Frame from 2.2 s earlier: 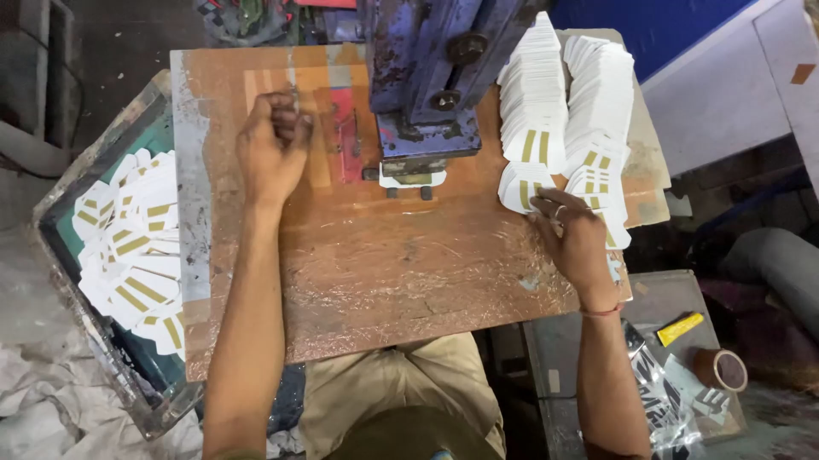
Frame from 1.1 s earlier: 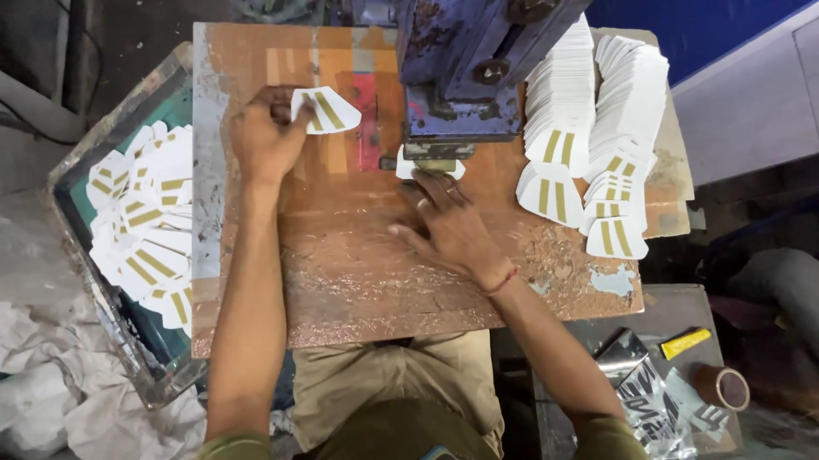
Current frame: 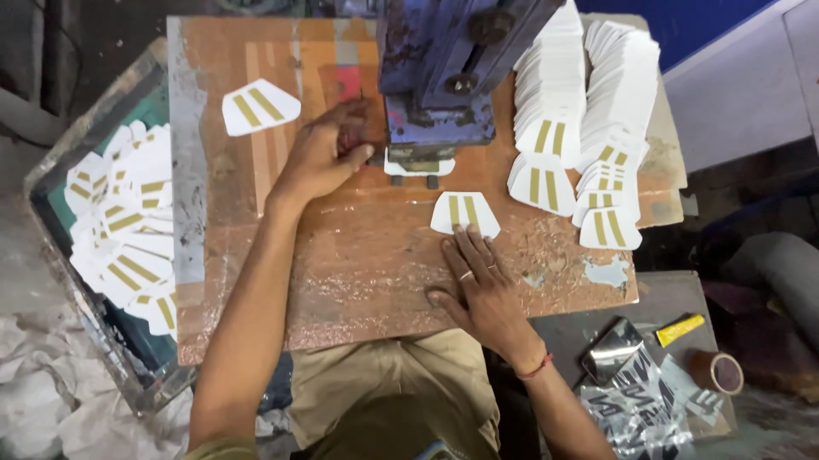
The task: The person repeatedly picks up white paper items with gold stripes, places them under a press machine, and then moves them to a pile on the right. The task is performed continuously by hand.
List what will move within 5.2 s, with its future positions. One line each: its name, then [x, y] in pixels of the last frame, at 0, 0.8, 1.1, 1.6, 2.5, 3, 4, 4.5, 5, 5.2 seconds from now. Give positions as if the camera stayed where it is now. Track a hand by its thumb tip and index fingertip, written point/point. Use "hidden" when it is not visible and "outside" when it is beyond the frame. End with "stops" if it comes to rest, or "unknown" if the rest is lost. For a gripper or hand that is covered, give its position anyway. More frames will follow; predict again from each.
white gold-striped piece: [420, 164] [287, 99] [292, 99] [287, 102] [244, 94] hidden hidden hidden hidden hidden
white gold-striped piece: [465, 213] [425, 157] [427, 157] [417, 160] [417, 160] [281, 95] [216, 96] [216, 96] hidden hidden
white gold-striped piece: [543, 188] [543, 188] [543, 188] [543, 188] [463, 219] [420, 152] [428, 165] [370, 125] [268, 90] [267, 93]
white gold-striped piece: hidden hidden hidden hidden [542, 182] [542, 182] [457, 217] [460, 161] [413, 156] [413, 156]
white gold-striped piece: hidden hidden hidden hidden hidden hidden [531, 185] [531, 185] [531, 185] [525, 166]
left hand: [367, 149]/[364, 105] [257, 104]/[245, 79] [275, 104]/[250, 67] [299, 124]/[278, 86] [370, 144]/[364, 101] [260, 91]/[252, 77] [322, 108]/[311, 63] [349, 127]/[353, 131] [286, 117]/[258, 65] [287, 110]/[254, 76]
right hand: [439, 285]/[451, 241] [403, 216]/[422, 189] [394, 220]/[410, 184] [434, 248]/[437, 235] [426, 298]/[441, 243] [391, 227]/[402, 180] [461, 250]/[465, 231] [415, 242]/[434, 178] [393, 243]/[398, 195] [506, 209]/[509, 188]

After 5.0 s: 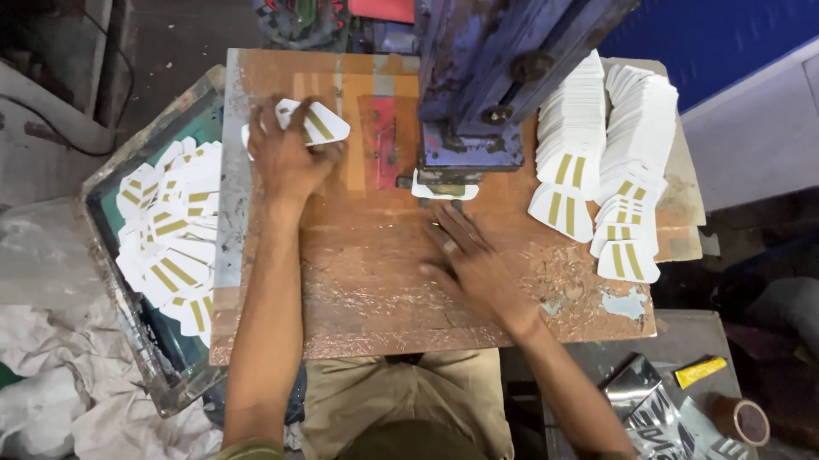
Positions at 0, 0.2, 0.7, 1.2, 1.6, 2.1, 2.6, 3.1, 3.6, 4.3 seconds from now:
white gold-striped piece: [316, 123] [314, 125] [314, 131] [222, 119] hidden hidden hidden hidden hidden hidden
white gold-striped piece: [445, 188] [445, 188] [445, 188] [386, 160] [314, 121] [318, 127] [303, 126] [303, 126] hidden hidden
white gold-striped piece: [561, 212] [551, 202] [481, 246] [431, 201] [438, 180] [442, 189] [442, 189] [367, 128] [305, 117] [293, 128]
white gold-striped piece: hidden hidden hidden [497, 173] [497, 173] [560, 204] [473, 240] [448, 188] [440, 192] [440, 192]
white gold-striped piece: hidden hidden hidden hidden hidden hidden [557, 212] [557, 212] [554, 206] [474, 241]
left hand: [328, 146]/[308, 101] [329, 141]/[303, 109] [334, 132]/[304, 94] [352, 157]/[354, 145] [283, 125]/[268, 97] [321, 149]/[312, 119] [388, 171]/[390, 137] [340, 137]/[338, 132] [313, 123]/[288, 88] [392, 173]/[393, 148]
right hand: [421, 267]/[428, 222] [530, 242]/[532, 222] [493, 259]/[496, 244] [402, 281]/[411, 222] [401, 246]/[411, 206] [559, 220]/[561, 213] [451, 299]/[464, 262] [421, 250]/[434, 202] [520, 240]/[528, 224] [446, 307]/[455, 265]

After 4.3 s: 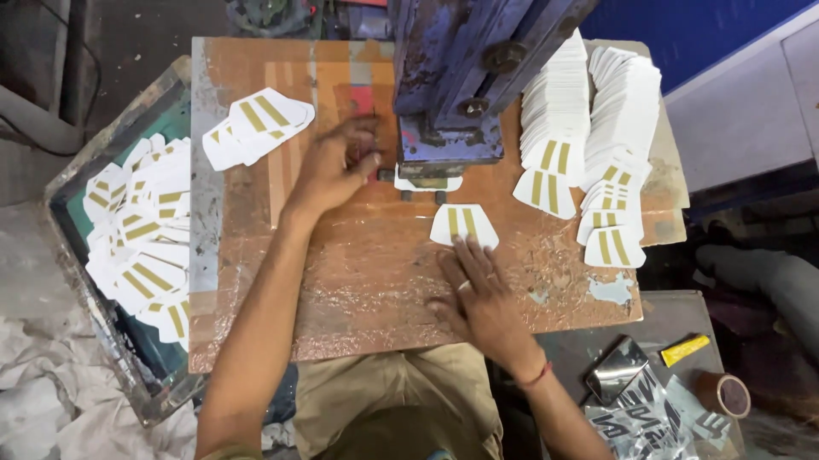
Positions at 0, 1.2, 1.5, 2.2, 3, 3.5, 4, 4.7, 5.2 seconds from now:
white gold-striped piece: [427, 180] [287, 102] [278, 115] hidden hidden hidden hidden hidden hidden
white gold-striped piece: [463, 226] [429, 177] [429, 177] [320, 102] [302, 110] [294, 109] hidden hidden hidden
white gold-striped piece: [545, 193] [561, 193] [466, 228] [446, 173] [427, 173] [427, 173] [306, 108] stops
white gold-striped piece: hidden hidden hidden hidden [546, 185] [480, 220] [432, 167] stops
white gold-striped piece: hidden hidden hidden hidden hidden [550, 191] [550, 191] [560, 203] [472, 219]
left hand: [376, 158]/[375, 131] [297, 107]/[270, 69] [342, 145]/[354, 108] [293, 104]/[276, 82] [307, 109]/[287, 71] [383, 158]/[384, 132] [266, 109]/[249, 75] [312, 110]/[292, 75] [392, 163]/[393, 127]
right hand: [437, 295]/[445, 252] [558, 195]/[551, 193] [460, 260]/[465, 242] [415, 234]/[426, 193] [544, 195]/[546, 175] [445, 293]/[460, 243] [402, 235]/[411, 187] [549, 205]/[543, 205] [439, 302]/[452, 246]

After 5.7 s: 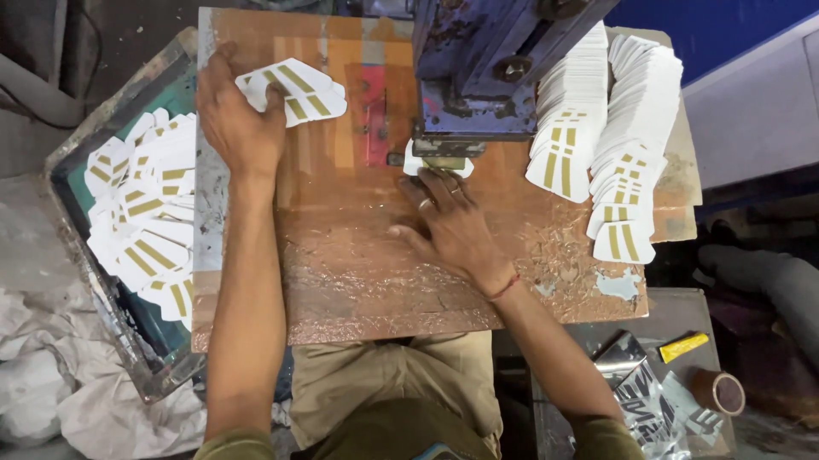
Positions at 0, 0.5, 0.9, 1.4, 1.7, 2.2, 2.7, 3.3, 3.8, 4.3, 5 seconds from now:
white gold-striped piece: [438, 161] [438, 168] [438, 168] [416, 155] [317, 100] [305, 100] [309, 104] hidden hidden hidden hidden
white gold-striped piece: [558, 174] [550, 179] [477, 220] [484, 173] [445, 165] [436, 171] [436, 171] [309, 98] [313, 95] [294, 87] hidden
white gold-striped piece: hidden hidden [557, 189] [557, 189] [557, 189] [550, 182] [475, 220] [441, 170] [437, 168] [437, 168] [327, 93]
white gold-striped piece: hidden hidden hidden hidden hidden hidden hidden hidden hidden [504, 215] [447, 169]
left hand: [271, 97]/[239, 55] [307, 105]/[276, 60] [356, 126]/[362, 89] [382, 148]/[388, 141] [279, 101]/[260, 76] [305, 102]/[277, 60] [387, 150]/[385, 118] [277, 105]/[259, 83] [320, 108]/[295, 62] [362, 124]/[358, 84] [297, 104]/[288, 80]
right hand: [394, 234]/[406, 182] [541, 193]/[546, 172] [466, 257]/[472, 239] [440, 241]/[459, 184] [408, 237]/[421, 190] [547, 197]/[553, 180] [452, 282]/[463, 244] [402, 231]/[412, 186] [552, 184]/[559, 187] [496, 233]/[500, 220] [412, 229]/[421, 183]

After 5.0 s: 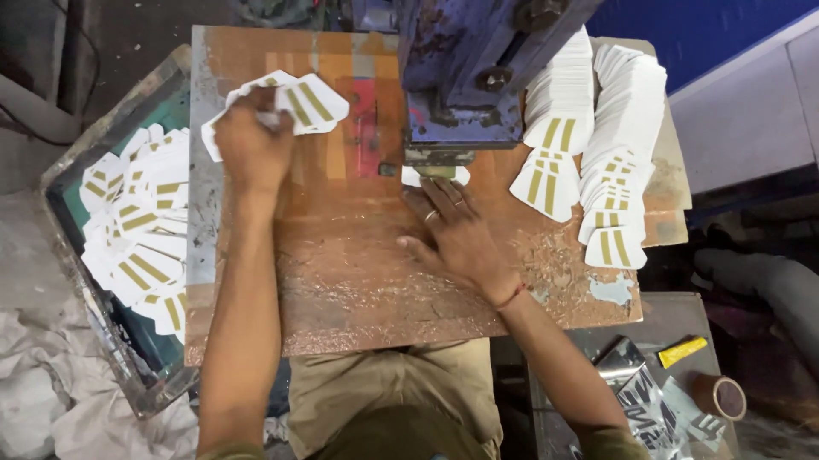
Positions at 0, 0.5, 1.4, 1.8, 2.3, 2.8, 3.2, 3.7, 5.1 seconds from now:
white gold-striped piece: [314, 102] [301, 107] [287, 103] hidden hidden hidden hidden hidden hidden
white gold-striped piece: [435, 174] [418, 176] [421, 167] [309, 96] [300, 109] [289, 107] [289, 107] hidden hidden
white gold-striped piece: [541, 190] [532, 186] [475, 192] [431, 165] [421, 176] [421, 176] [416, 171] [293, 106] hidden
white gold-striped piece: hidden hidden [544, 173] [544, 173] [538, 179] [455, 224] [472, 184] [415, 176] [344, 112]
white gold-striped piece: hidden hidden hidden hidden hidden [538, 174] [538, 174] [538, 174] [444, 171]
left hand: [284, 114]/[274, 90] [291, 113]/[265, 75] [386, 161]/[389, 127] [283, 100]/[264, 67] [303, 117]/[271, 71] [357, 145]/[355, 119] [380, 166]/[383, 163] [272, 110]/[232, 71] [317, 118]/[310, 95]
right hand: [402, 235]/[409, 189] [519, 208]/[528, 186] [432, 273]/[448, 212] [393, 240]/[403, 191] [536, 198]/[542, 168] [450, 269]/[457, 242] [431, 258]/[450, 197] [394, 260]/[398, 211] [412, 231]/[417, 185]

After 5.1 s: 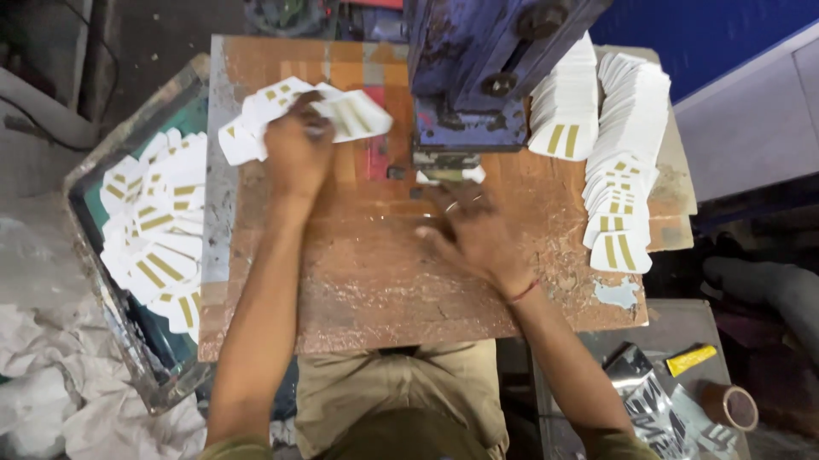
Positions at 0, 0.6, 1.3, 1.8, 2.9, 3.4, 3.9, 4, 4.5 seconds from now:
white gold-striped piece: [354, 115] [333, 109] [326, 119] hidden hidden hidden hidden hidden hidden
white gold-striped piece: [450, 172] [435, 183] [435, 183] [348, 104] [311, 107] [311, 107] hidden hidden hidden
white gold-striped piece: hidden hidden [465, 242] [462, 166] [433, 177] [402, 152] [314, 107] [312, 106] [309, 102]
white gold-striped piece: hidden hidden [545, 204] [545, 204] [470, 225] [473, 174] [433, 175] stops
white gold-striped piece: hidden hidden hidden hidden [548, 188] [548, 188] [548, 188] [548, 188] [475, 230]
small bunch of white gold-striped pieces: [617, 234] [620, 226] [559, 183] stops
left hand: [328, 121]/[321, 99] [306, 120]/[284, 81] [381, 167]/[381, 148] [317, 112]/[311, 92] [373, 148]/[372, 112] [381, 154]/[380, 140] [307, 114]/[285, 74] [309, 115]/[286, 77] [345, 129]/[335, 92]
right hand: [420, 231]/[425, 186] [613, 259]/[635, 216] [455, 282]/[461, 249] [430, 229]/[443, 178] [460, 263]/[469, 238] [430, 242]/[451, 184] [416, 257]/[423, 213] [472, 234]/[478, 206] [484, 248]/[489, 252]

